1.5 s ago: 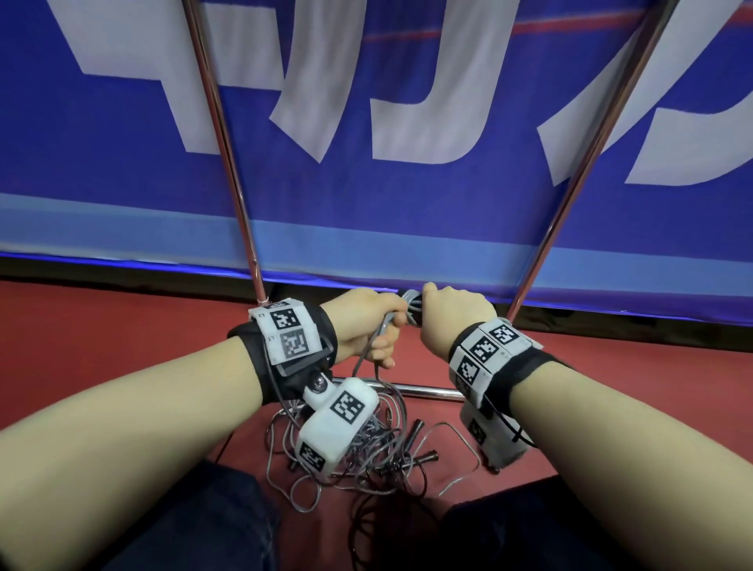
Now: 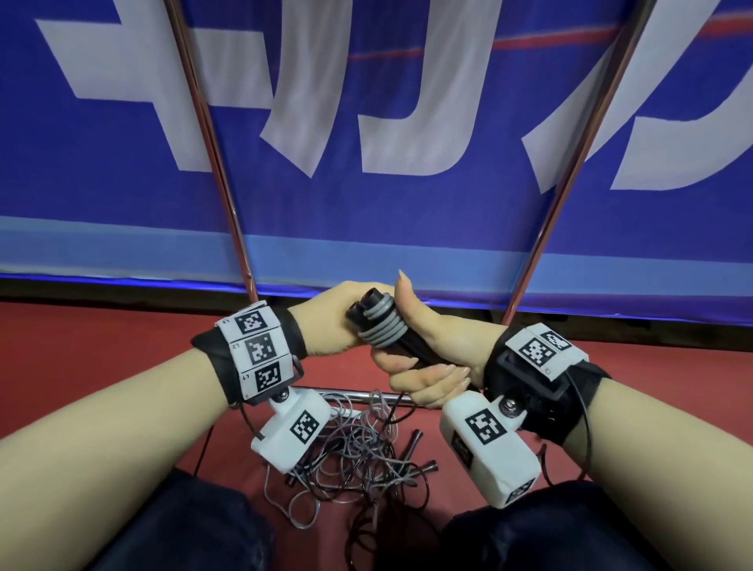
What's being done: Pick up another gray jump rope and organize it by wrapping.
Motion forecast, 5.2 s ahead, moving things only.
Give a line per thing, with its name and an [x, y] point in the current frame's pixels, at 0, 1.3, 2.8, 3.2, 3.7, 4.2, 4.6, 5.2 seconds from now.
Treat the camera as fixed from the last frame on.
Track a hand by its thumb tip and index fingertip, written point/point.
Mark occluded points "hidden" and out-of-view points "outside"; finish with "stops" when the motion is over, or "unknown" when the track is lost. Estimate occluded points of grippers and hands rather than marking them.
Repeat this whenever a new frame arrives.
gray jump rope with black handles: [388, 326] [408, 289] [407, 320] [415, 334] [383, 346] [395, 317] [403, 306] [407, 283]
left hand: [393, 326]/[405, 311] [411, 274]/[382, 319] [388, 317]/[383, 334] [363, 335]/[383, 336] [378, 352]/[386, 358] [389, 322]/[390, 321] [399, 327]/[400, 340] [402, 273]/[388, 308]
right hand: [387, 275]/[401, 362] [404, 232]/[403, 314] [393, 336]/[432, 334] [397, 357]/[437, 358] [372, 311]/[415, 371] [404, 268]/[418, 352] [408, 259]/[420, 335] [409, 243]/[398, 310]

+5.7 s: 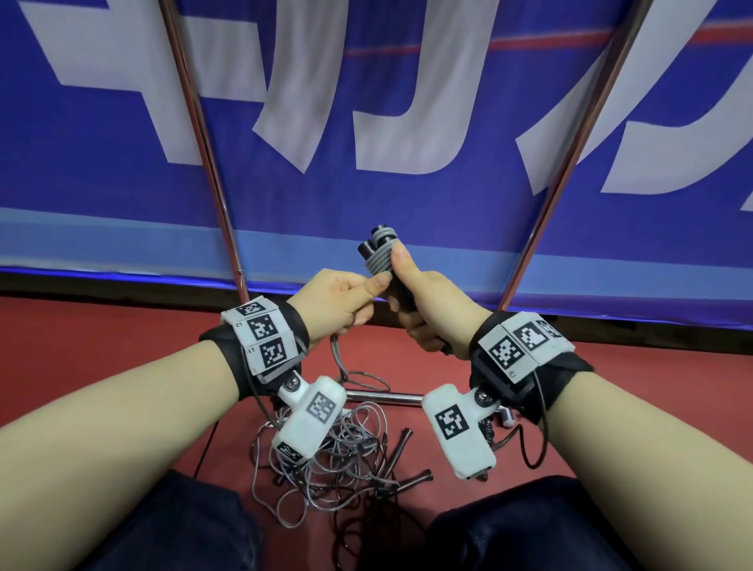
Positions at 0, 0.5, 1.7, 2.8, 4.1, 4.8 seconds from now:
gray jump rope with black handles: [389, 268] [381, 283] [391, 274] [384, 279] [368, 261] [390, 279]
left hand: [393, 268]/[377, 316] [389, 275]/[365, 316] [369, 253]/[361, 304] [376, 264]/[367, 288] [373, 256]/[376, 298] [392, 266]/[375, 306]
right hand: [392, 240]/[399, 301] [373, 291]/[407, 299] [380, 272]/[379, 302] [367, 285]/[363, 312] [406, 300]/[400, 271] [370, 303]/[391, 285]

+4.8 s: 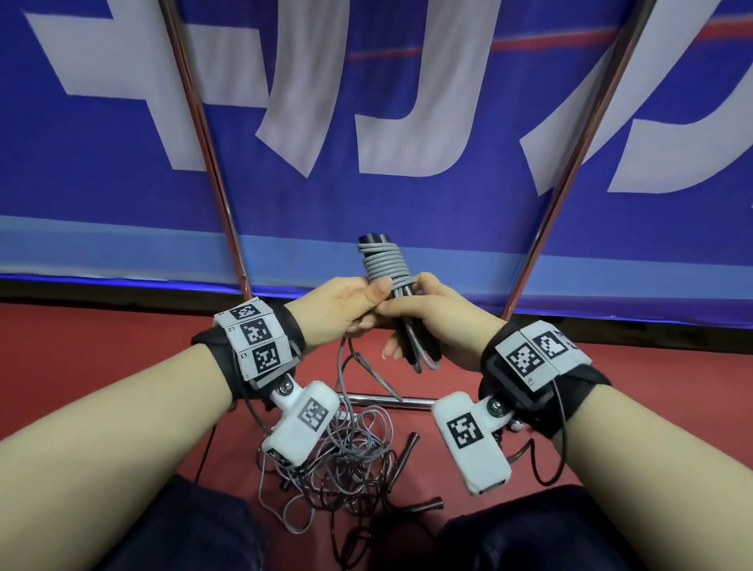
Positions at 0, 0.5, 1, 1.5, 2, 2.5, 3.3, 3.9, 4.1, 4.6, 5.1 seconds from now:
gray jump rope with black handles: [394, 284] [381, 250] [377, 245] [352, 250] [373, 271] [394, 291] [415, 264] [425, 273] [420, 263] [421, 264] [382, 269]
left hand: [395, 270]/[379, 310] [380, 261]/[376, 300] [380, 256]/[378, 299] [370, 242]/[359, 280] [394, 336]/[380, 314] [400, 297]/[379, 279] [397, 261]/[397, 280] [409, 276]/[403, 296] [407, 262]/[389, 285] [404, 249]/[434, 245] [379, 244]/[366, 270]
right hand: [374, 307]/[395, 289] [380, 280]/[405, 272] [401, 284]/[399, 270] [373, 326]/[378, 302] [392, 335]/[387, 316] [399, 303]/[413, 292] [414, 290]/[412, 264] [409, 300]/[416, 279] [408, 304]/[419, 271] [417, 294]/[382, 288] [383, 306]/[398, 265]

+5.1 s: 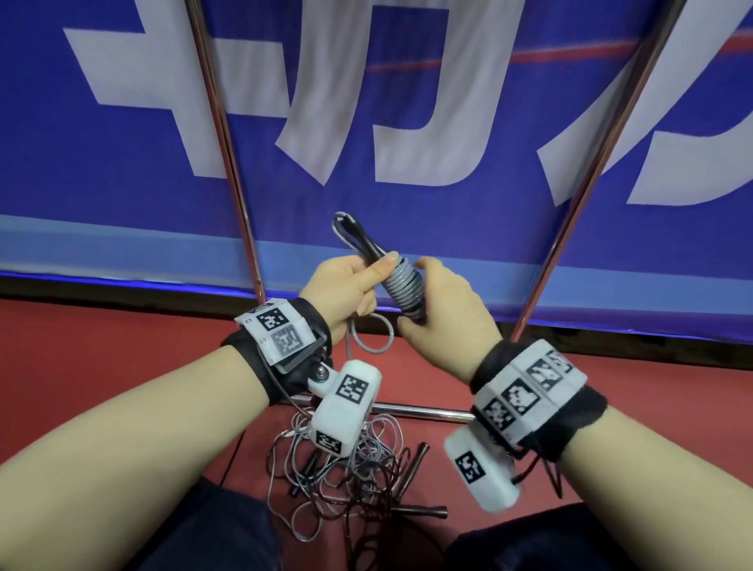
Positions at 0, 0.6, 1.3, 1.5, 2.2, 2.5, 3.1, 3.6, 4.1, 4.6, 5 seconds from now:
gray jump rope with black handles: [399, 278] [415, 280] [421, 271] [404, 273] [416, 267] [428, 261] [410, 275] [408, 263] [399, 271] [412, 273] [428, 272]
left hand: [396, 254]/[383, 279] [404, 255]/[393, 292] [397, 240]/[426, 251] [394, 249]/[403, 258] [415, 251]/[415, 252] [406, 241]/[413, 279] [398, 235]/[415, 253] [414, 240]/[392, 249] [392, 243]/[389, 260] [399, 238]/[411, 255] [410, 242]/[424, 241]
right hand: [399, 315]/[414, 274] [395, 327]/[402, 310] [454, 303]/[401, 302] [416, 304]/[398, 299] [388, 305]/[398, 255] [399, 295]/[388, 290] [401, 249]/[395, 271] [398, 285]/[426, 260] [393, 285]/[395, 282] [428, 257]/[400, 272] [425, 283]/[413, 294]

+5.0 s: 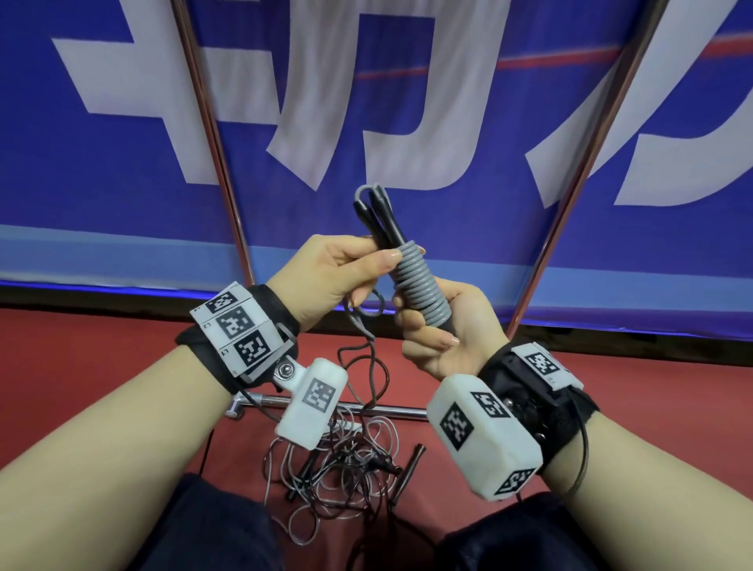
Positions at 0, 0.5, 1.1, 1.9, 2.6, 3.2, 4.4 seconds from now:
gray jump rope with black handles: [415, 278] [387, 271] [419, 272] [409, 288] [418, 276] [424, 290] [400, 274]
left hand: [397, 249]/[411, 248] [381, 241]/[362, 284] [407, 248]/[390, 292] [395, 253]/[384, 280] [395, 262]/[396, 288] [406, 257]/[394, 289] [396, 249]/[389, 267]
right hand: [413, 288]/[401, 300] [386, 294]/[391, 267] [405, 312]/[424, 290] [408, 324]/[375, 319] [419, 315]/[431, 294] [450, 337]/[403, 324] [412, 303]/[394, 239]

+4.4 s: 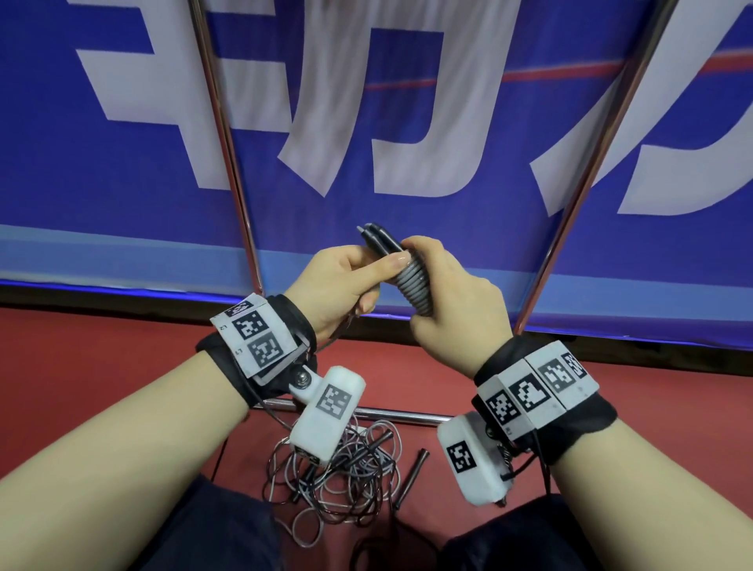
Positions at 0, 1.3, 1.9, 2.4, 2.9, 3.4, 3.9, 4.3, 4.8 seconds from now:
gray jump rope with black handles: [409, 278] [396, 267] [422, 279] [412, 295] [408, 281] [420, 282] [426, 286] [400, 270] [426, 287]
left hand: [406, 254]/[399, 270] [392, 243]/[385, 263] [403, 266]/[406, 257] [395, 253]/[386, 275] [406, 249]/[389, 278] [396, 249]/[393, 284] [401, 234]/[399, 267] [401, 237]/[385, 279] [412, 260]/[395, 288]
right hand: [420, 306]/[403, 244] [395, 299]/[410, 268] [431, 344]/[414, 306] [399, 328]/[392, 303] [403, 301]/[401, 245] [400, 314]/[404, 252] [416, 301]/[391, 293] [387, 285]/[402, 238] [404, 315]/[411, 274]

